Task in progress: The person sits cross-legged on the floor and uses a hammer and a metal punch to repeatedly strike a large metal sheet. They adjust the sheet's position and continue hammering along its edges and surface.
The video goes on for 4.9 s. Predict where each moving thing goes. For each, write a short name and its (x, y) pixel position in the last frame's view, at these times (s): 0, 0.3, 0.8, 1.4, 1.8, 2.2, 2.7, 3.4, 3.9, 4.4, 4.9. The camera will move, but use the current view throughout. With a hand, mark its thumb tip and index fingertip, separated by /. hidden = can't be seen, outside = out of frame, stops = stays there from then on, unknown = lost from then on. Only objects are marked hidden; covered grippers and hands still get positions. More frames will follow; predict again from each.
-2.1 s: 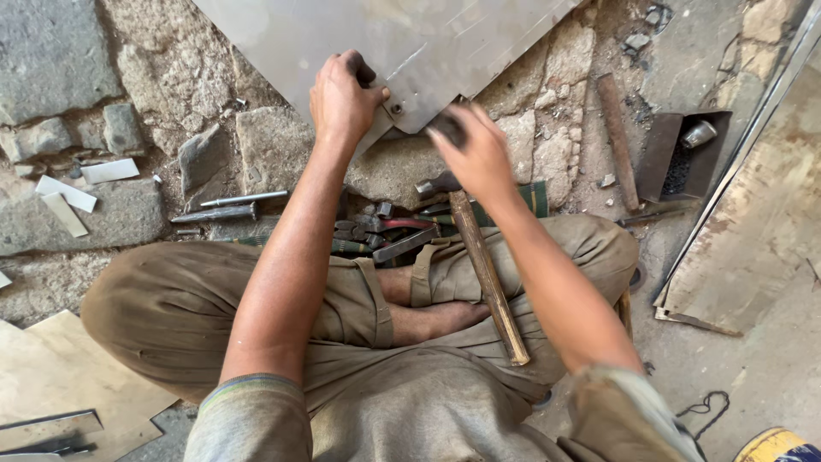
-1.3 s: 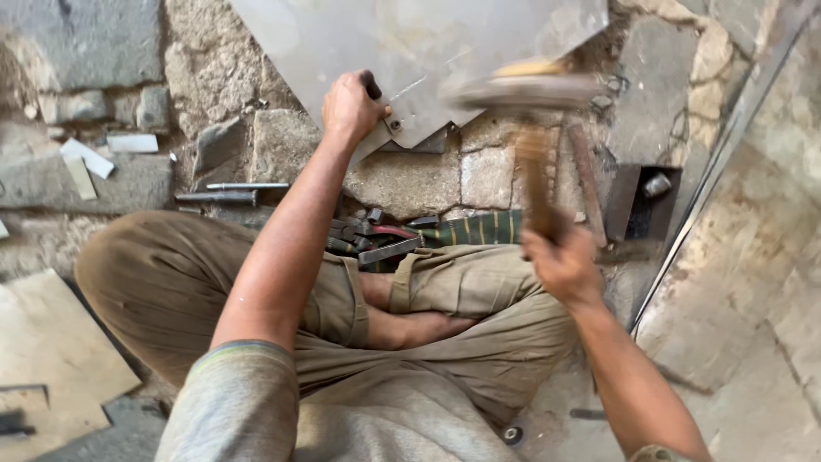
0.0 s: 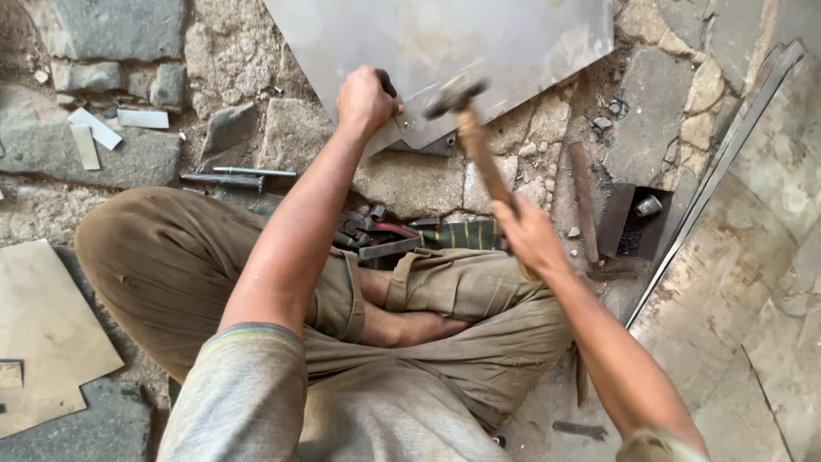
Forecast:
ball-peen hammer with wooden handle: (480, 157) (548, 164) (465, 160) (436, 133) (443, 129) (480, 136) (456, 145) (458, 132) (452, 177) (458, 265) (458, 265)
large notched metal sheet: (436, 58) (436, 63) (442, 64) (439, 66) (440, 72) (431, 73) (434, 74) (433, 74) (429, 71) (415, 64) (425, 58)
short dark hollow metal cylinder: (453, 139) (453, 139) (453, 139) (453, 139) (453, 139) (453, 139) (453, 139) (453, 139) (453, 139) (470, 148) (408, 111)
left hand: (398, 100)/(391, 92) (403, 101)/(392, 94) (402, 100)/(392, 93) (391, 141)/(360, 112) (392, 141)/(362, 112) (392, 142)/(359, 116) (394, 143)/(361, 114) (394, 145)/(362, 116) (390, 138)/(360, 112) stops
right hand: (503, 202)/(504, 206) (499, 190)/(499, 191) (486, 195)/(491, 198) (459, 177)/(472, 183) (462, 179)/(474, 186) (493, 160)/(478, 177) (475, 171)/(465, 185) (474, 175)/(477, 183) (468, 213)/(479, 208) (465, 152)/(470, 133) (404, 116)/(409, 102)

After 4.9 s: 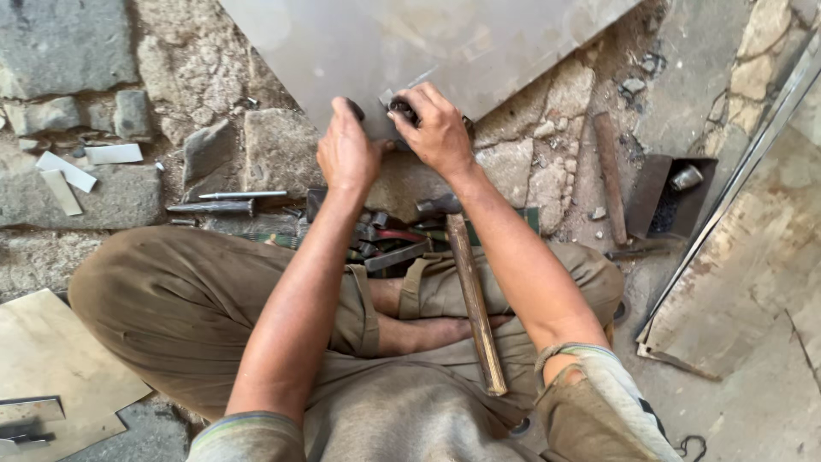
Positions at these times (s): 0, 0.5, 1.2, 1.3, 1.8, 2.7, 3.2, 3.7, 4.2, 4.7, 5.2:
ball-peen hammer with wooden handle: (470, 282) (470, 282) (492, 240) (544, 196) (480, 144) (520, 158) (543, 184) (524, 213) (444, 149) (455, 150) (481, 334)
large notched metal sheet: (417, 49) (415, 43) (414, 21) (414, 24) (407, 15) (419, 32) (421, 18) (428, 15) (425, 13) (420, 19) (383, 56)
short dark hollow metal cylinder: (403, 110) (399, 101) (460, 118) (460, 118) (460, 118) (460, 118) (460, 118) (460, 118) (460, 118) hidden hidden
left hand: (388, 141)/(350, 113) (388, 141)/(351, 114) (376, 119)/(341, 99) (377, 119)/(340, 100) (373, 118)/(333, 88) (385, 140)/(379, 87) (379, 113)/(342, 53) (344, 111)/(270, 89) (359, 112)/(304, 102) (356, 104)/(296, 95) (257, 140)/(244, 119)
right hand: (398, 117)/(403, 99) (387, 107)/(392, 91) (476, 262)/(488, 243) (517, 250)/(535, 227) (486, 199)/(490, 187) (510, 216)/(514, 202) (533, 226)/(522, 223) (518, 238)/(509, 241) (458, 178)/(472, 178) (469, 184)/(479, 182) (485, 205)/(533, 163)

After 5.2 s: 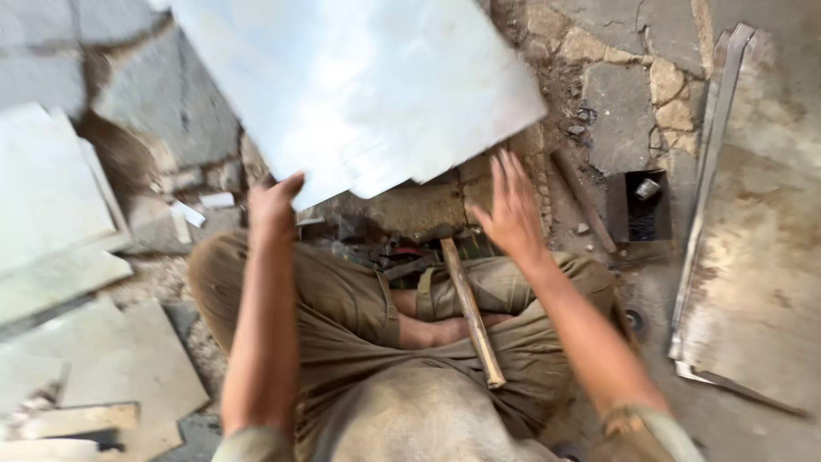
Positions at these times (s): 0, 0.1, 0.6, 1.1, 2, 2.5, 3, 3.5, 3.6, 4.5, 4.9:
ball-peen hammer with wooden handle: (466, 298) (466, 298) (466, 298) (466, 298) (572, 117) (567, 122) (484, 151) (483, 171) (496, 208) (503, 216) (503, 216)
large notched metal sheet: (359, 87) (334, 82) (415, 30) (364, 98) (316, 131) stops
short dark hollow metal cylinder: hidden hidden hidden hidden hidden hidden hidden hidden hidden (385, 213) (415, 207)
thin silver metal punch: (288, 215) (288, 215) (288, 215) (288, 215) (288, 215) (288, 215) (288, 215) (288, 215) (288, 215) (357, 194) (337, 178)
left hand: (300, 168)/(294, 159) (247, 185)/(241, 170) (417, 111)/(385, 47) (269, 161)/(275, 145) (418, 182)/(385, 139) (418, 182)/(384, 139) (419, 181)/(386, 139) (412, 177)/(383, 135) (394, 189)/(383, 158) (370, 184)/(372, 186) (353, 162)/(337, 169)
right hand: (467, 209)/(494, 169) (461, 178)/(461, 154) (381, 123)/(382, 141) (306, 209)/(300, 212) (560, 189)/(558, 162) (515, 189)/(512, 185) (496, 199)/(499, 200) (515, 201)/(518, 215) (521, 222)/(525, 243) (395, 234)/(382, 225) (410, 217)/(410, 201)

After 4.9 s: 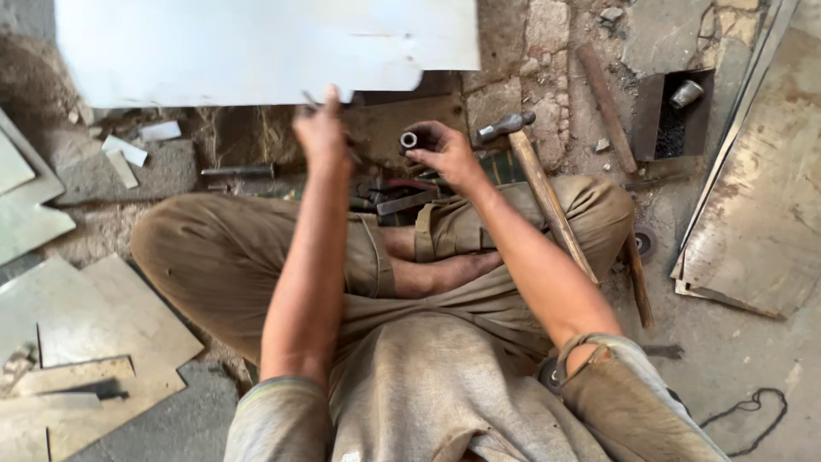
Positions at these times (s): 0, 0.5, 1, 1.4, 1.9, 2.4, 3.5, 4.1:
ball-peen hammer with wooden handle: (541, 190) (541, 190) (541, 190) (541, 190) (541, 190) (530, 198) (657, 121) (644, 94)
large notched metal sheet: (269, 45) (233, 22) (246, 27) (268, 32) stops
short dark hollow metal cylinder: (414, 140) (409, 102) (461, 65) hidden hidden hidden hidden hidden
thin silver metal punch: (314, 105) (264, 94) (281, 104) (296, 123) (292, 127) (356, 66) (396, 69) (390, 68)
left hand: (331, 81)/(314, 91) (274, 64)/(270, 69) (297, 87)/(297, 101) (313, 111)/(311, 127) (301, 122)/(298, 132) (356, 55)/(338, 49) (410, 76)/(396, 67) (406, 72)/(394, 65)
right hand: (408, 152)/(407, 130) (402, 113)/(415, 90) (444, 54)/(442, 54) (441, 89)/(441, 89) (439, 95)/(439, 92) (515, 221)/(542, 201) (639, 188)/(599, 182) (608, 189)/(584, 170)

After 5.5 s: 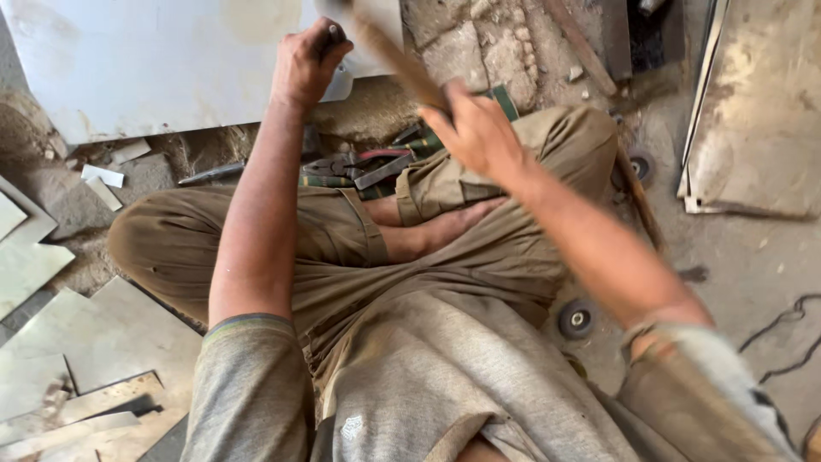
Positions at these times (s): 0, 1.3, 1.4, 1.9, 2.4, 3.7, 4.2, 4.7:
ball-peen hammer with wooden handle: (395, 59) (502, 147) stops
large notched metal sheet: (199, 58) (199, 58) (199, 58) outside outside outside stops
short dark hollow metal cylinder: hidden hidden hidden (215, 48) outside hidden hidden hidden
thin silver metal punch: (331, 36) (362, 41) (437, 82) (394, 100) outside (350, 32) outside outside
left hand: (345, 41)/(331, 34) (375, 47)/(372, 41) (435, 103)/(431, 101) (221, 112)/(219, 50) outside (282, 54)/(249, 65) stops
right hand: (418, 95)/(436, 98) (493, 126)/(520, 90) (447, 151)/(466, 88) (368, 78)/(377, 97) outside (361, 45)/(361, 35) (305, 8)/outside outside

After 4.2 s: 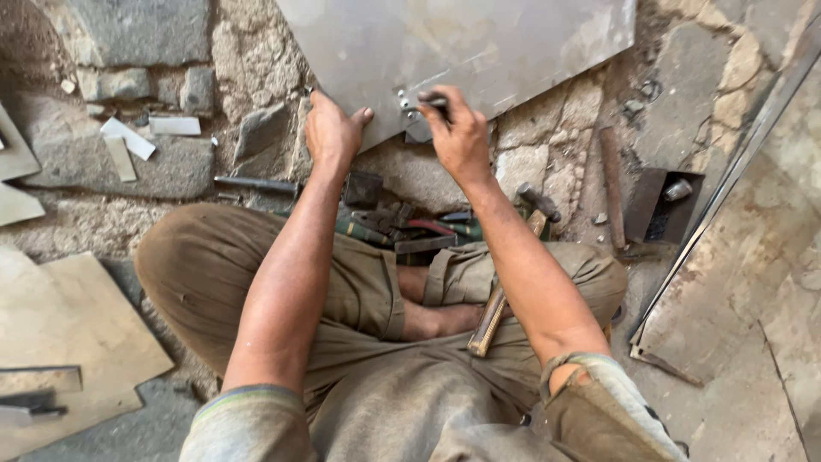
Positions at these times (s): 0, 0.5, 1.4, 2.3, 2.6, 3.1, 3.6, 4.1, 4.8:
ball-peen hammer with wooden handle: (509, 267) (509, 267) (509, 267) (497, 249) (512, 262) (544, 194) (515, 159) (504, 160) (457, 147)
large notched metal sheet: (443, 54) (444, 59) (430, 71) (434, 60) (434, 60) (434, 60) (434, 60) (425, 66) (435, 77)
short dark hollow metal cylinder: hidden hidden hidden hidden (410, 97) (427, 101) (414, 109) hidden hidden
thin silver metal punch: (431, 103) (428, 99) (478, 126) (476, 184) stops
left hand: (369, 112)/(328, 102) (368, 113)/(327, 106) (378, 124)/(335, 113) (437, 206)/(438, 200) (422, 111)/(413, 81) (430, 107)/(439, 72) (430, 112)/(414, 60) (391, 132)/(344, 118) (394, 134)/(343, 119)
right hand: (424, 103)/(426, 94) (434, 98)/(436, 93) (475, 143)/(473, 140) (496, 258)/(503, 240) (506, 261)/(503, 258) (547, 243)/(538, 236) (518, 205)/(523, 204) (495, 191)/(500, 180) (475, 187)/(487, 188)

